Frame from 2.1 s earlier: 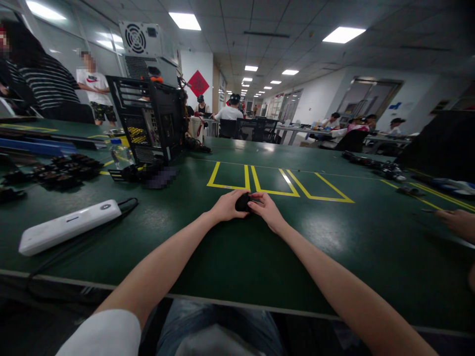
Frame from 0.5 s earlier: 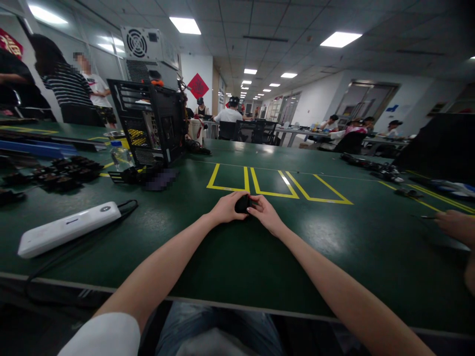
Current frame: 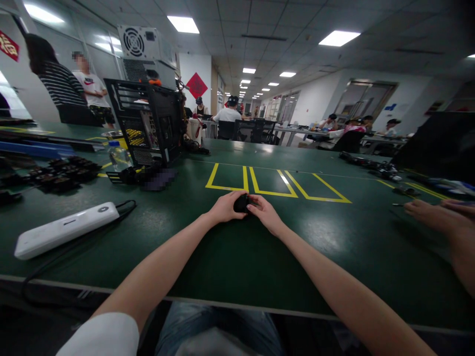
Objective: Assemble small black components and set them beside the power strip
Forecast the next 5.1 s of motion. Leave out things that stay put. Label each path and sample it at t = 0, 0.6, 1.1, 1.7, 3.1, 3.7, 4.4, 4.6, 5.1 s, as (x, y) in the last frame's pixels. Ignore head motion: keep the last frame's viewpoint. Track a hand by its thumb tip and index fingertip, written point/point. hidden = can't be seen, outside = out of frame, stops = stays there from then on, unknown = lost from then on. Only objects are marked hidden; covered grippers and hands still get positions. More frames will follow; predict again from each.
small black plastic component: (241, 203) (240, 202) (242, 204) (246, 212) hidden hidden hidden hidden hidden
small black plastic component: hidden hidden hidden hidden (97, 245) (199, 209) (246, 204) (243, 203) (243, 204)
left hand: (246, 215)/(249, 194) (244, 214)/(246, 193) (244, 209)/(240, 194) (243, 219)/(248, 197) (109, 250)/(113, 233) (204, 219)/(206, 207) (252, 215)/(253, 194) (249, 216)/(250, 194) (248, 217)/(249, 195)
right hand: (249, 206)/(248, 197) (250, 207)/(251, 202) (247, 214)/(249, 202) (251, 223)/(250, 202) (248, 218)/(244, 213) (243, 215)/(240, 210) (250, 203)/(248, 199) (249, 208)/(248, 200) (249, 204)/(249, 201)

